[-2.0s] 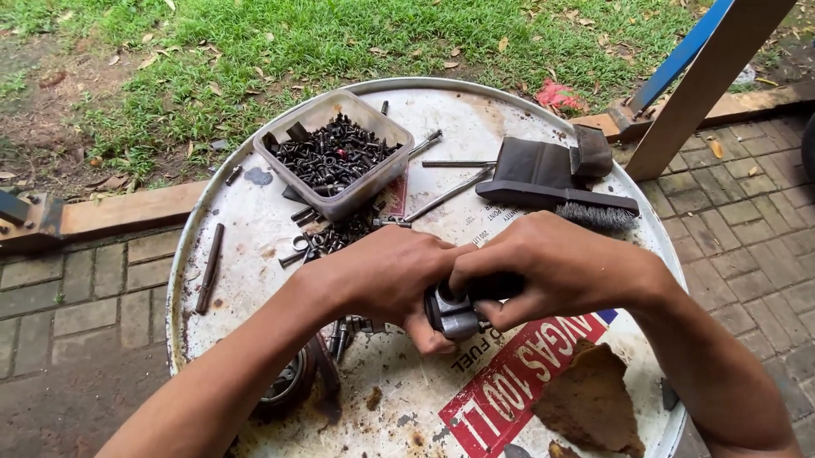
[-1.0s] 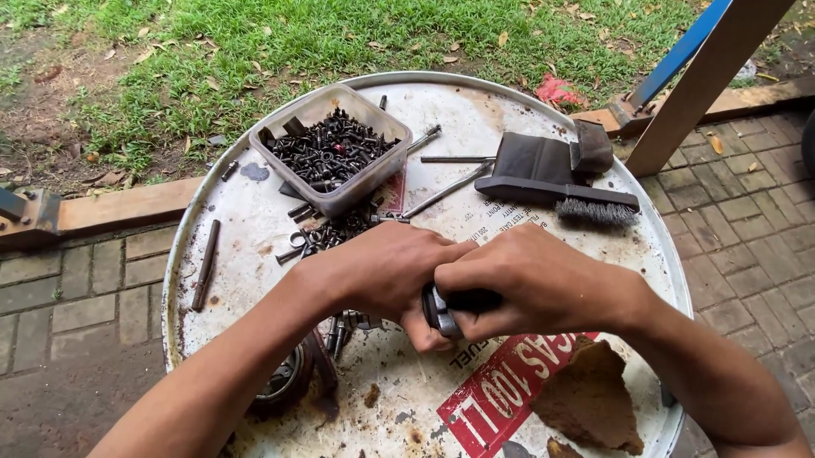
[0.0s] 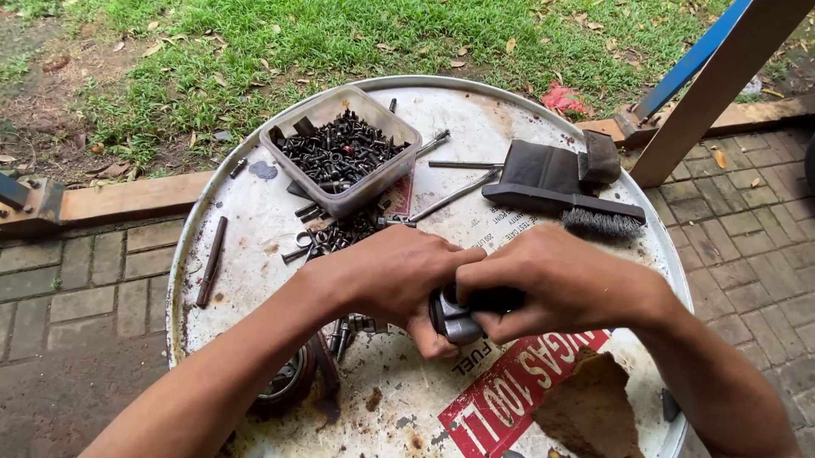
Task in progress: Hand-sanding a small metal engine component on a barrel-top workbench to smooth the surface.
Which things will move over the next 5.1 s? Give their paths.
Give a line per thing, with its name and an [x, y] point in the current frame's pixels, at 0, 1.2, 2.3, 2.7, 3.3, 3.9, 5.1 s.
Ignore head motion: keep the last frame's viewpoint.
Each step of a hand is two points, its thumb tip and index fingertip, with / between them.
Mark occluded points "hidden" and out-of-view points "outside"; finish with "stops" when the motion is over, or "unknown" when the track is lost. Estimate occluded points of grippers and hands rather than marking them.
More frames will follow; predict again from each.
right hand: [488, 317]/[483, 315] [490, 311]/[463, 301] [471, 322]/[475, 302] [465, 325]/[474, 307] [475, 324]/[488, 307] [478, 315]/[466, 301] [482, 316]/[470, 308]

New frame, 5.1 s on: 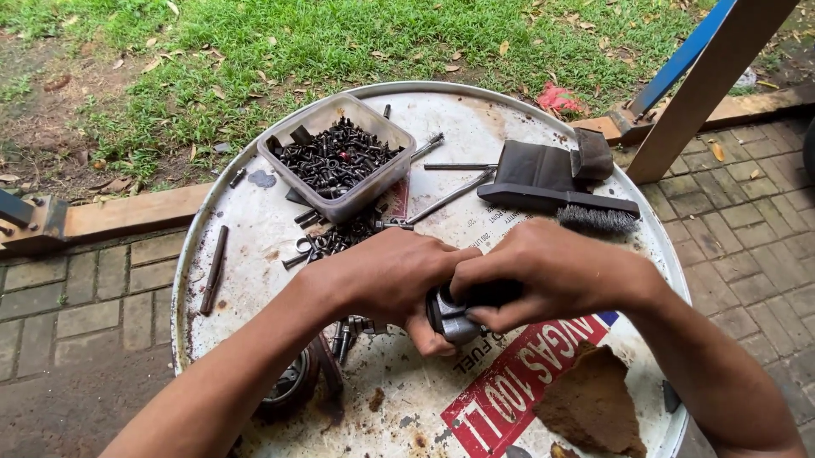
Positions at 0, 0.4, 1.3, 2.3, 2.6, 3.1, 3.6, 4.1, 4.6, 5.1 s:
folded black sandpaper piece: [493, 293] [491, 303] [481, 303] [490, 300] [482, 306] [497, 297] [481, 315] [495, 306] [511, 229] [514, 235]
left hand: [445, 365]/[454, 282] [449, 365]/[452, 281] [449, 355]/[453, 283] [450, 371]/[453, 283] [450, 362]/[455, 283] [450, 359]/[453, 285] [441, 372]/[454, 283] [448, 375]/[454, 286] [450, 365]/[461, 279] [460, 359]/[472, 274]
right hand: [478, 311]/[466, 305] [475, 315]/[482, 307] [469, 316]/[479, 309] [476, 318]/[481, 307] [467, 321]/[478, 310] [480, 315]/[476, 311] [463, 320]/[476, 311] [484, 322]/[479, 309] [493, 244]/[486, 232] [495, 248]/[490, 238]

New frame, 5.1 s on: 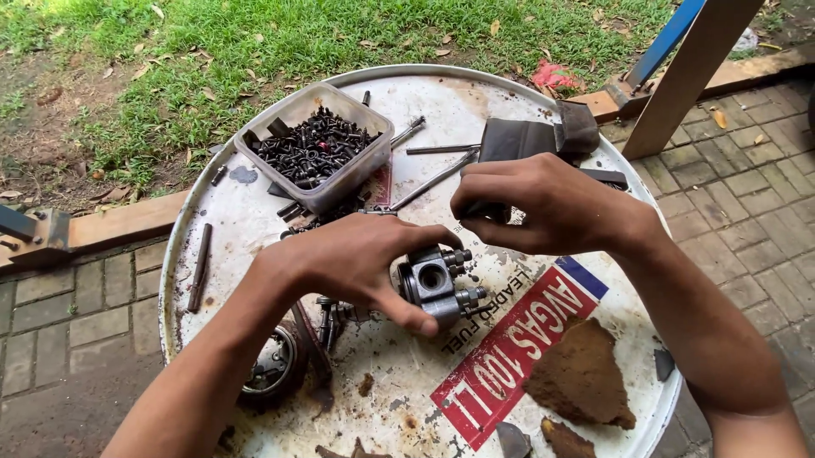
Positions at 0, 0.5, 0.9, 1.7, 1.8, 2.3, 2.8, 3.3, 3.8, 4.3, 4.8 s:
silver metal piston: [430, 286] [437, 306] [433, 302] stops
folded black sandpaper piece: [486, 211] [482, 215] [488, 199] [452, 287] [453, 283] [442, 286] [448, 289] [453, 279] [448, 285] [465, 279] [461, 283]
left hand: [433, 338]/[450, 254] [471, 254]/[467, 251] [499, 262]/[473, 259] [451, 261]/[451, 271] [447, 262]/[446, 271] [445, 262]/[436, 270] [454, 257]/[437, 266] [448, 263]/[438, 273] [454, 255]/[446, 272] [443, 269]/[431, 271] [455, 254]/[443, 268]
right hand: [469, 226]/[462, 217] [467, 229]/[453, 211] [472, 215]/[462, 199] [455, 297]/[465, 281] [455, 292]/[464, 278] [443, 291]/[459, 279] [455, 294]/[466, 279] [441, 299]/[451, 281] [446, 297]/[461, 280] [456, 296]/[451, 279] [464, 293]/[471, 279]

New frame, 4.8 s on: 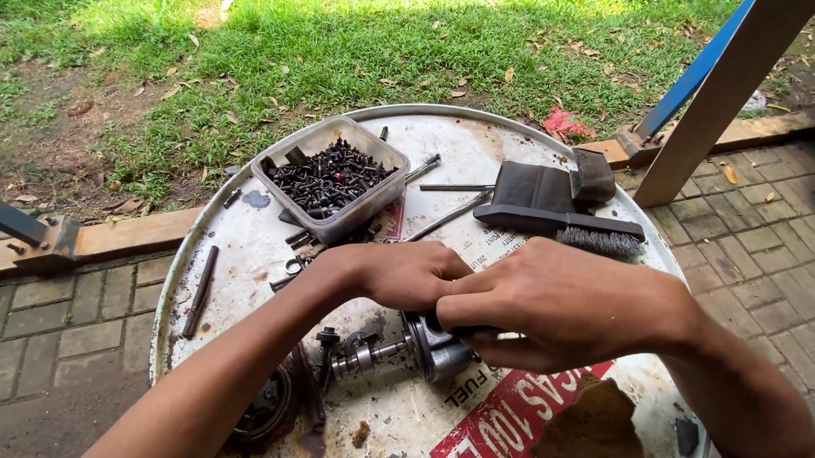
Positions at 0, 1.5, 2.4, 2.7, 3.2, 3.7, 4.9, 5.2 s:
right hand: [477, 343]/[485, 329] [466, 353]/[461, 333] [462, 344]/[466, 332] [465, 349]/[465, 333] [462, 348]/[464, 333] [467, 341]/[462, 334] [459, 349]/[466, 333] [440, 348]/[462, 331]

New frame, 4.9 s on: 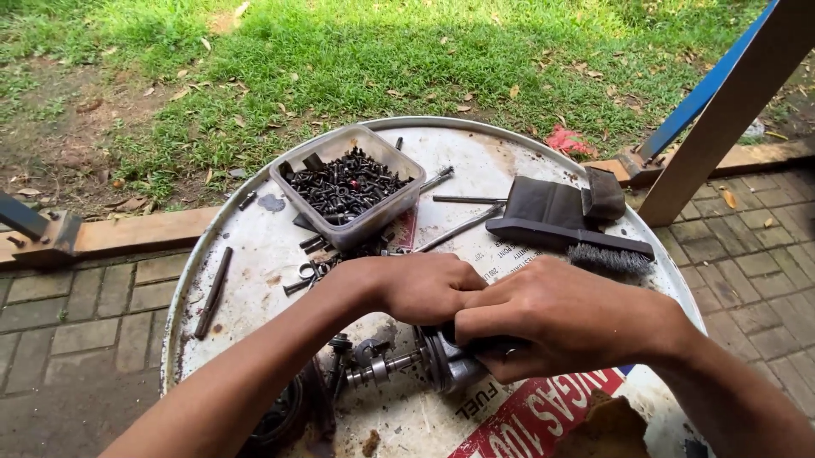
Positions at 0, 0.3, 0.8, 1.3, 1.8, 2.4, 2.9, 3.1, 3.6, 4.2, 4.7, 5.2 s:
folded black sandpaper piece: [492, 343] [488, 343] [482, 342] [483, 337] [487, 332] [511, 333] [504, 339] [493, 347] [458, 330] [492, 346] stops
left hand: [487, 307]/[471, 322] [485, 308]/[470, 323] [487, 307]/[472, 322] [503, 315]/[464, 335] [471, 313]/[444, 316] [475, 310]/[464, 318] [470, 319]/[465, 328] [477, 314]/[465, 325] [497, 305]/[470, 324] [478, 315]/[468, 324] [483, 309]/[469, 323] [488, 311]/[467, 326]
right hand: [481, 360]/[489, 345] [462, 359]/[485, 343] [463, 363]/[489, 336] [468, 368]/[430, 317] [480, 350]/[479, 337] [498, 350]/[475, 336] [491, 345]/[478, 336] [481, 347]/[479, 339] [464, 362]/[505, 355] [475, 350]/[476, 345] stops

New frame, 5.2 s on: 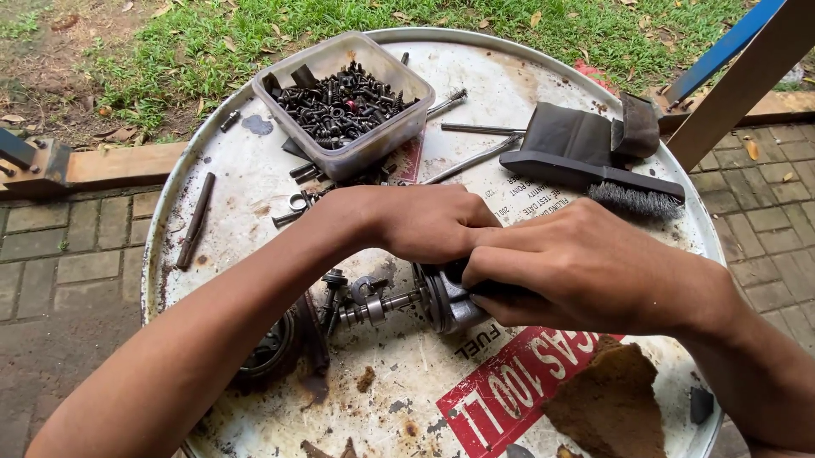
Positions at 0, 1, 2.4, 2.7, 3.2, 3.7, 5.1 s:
silver metal piston: [450, 298] [448, 298] [452, 295] [455, 295] [447, 298] [446, 296] [431, 284]
folded black sandpaper piece: [498, 290] [494, 292] [508, 278] [500, 284] [508, 282] [536, 284] [487, 266]
left hand: [495, 248]/[470, 264] [496, 245]/[471, 261] [480, 257]/[468, 262] [495, 245]/[478, 261] [471, 250]/[456, 256] [494, 257]/[486, 265] [459, 240]/[449, 258]
right hand: [479, 292]/[485, 282] [475, 292]/[490, 286] [483, 293]/[466, 272] [488, 294]/[470, 279] [484, 299]/[466, 279] [501, 319]/[477, 267] [460, 284]/[461, 270]

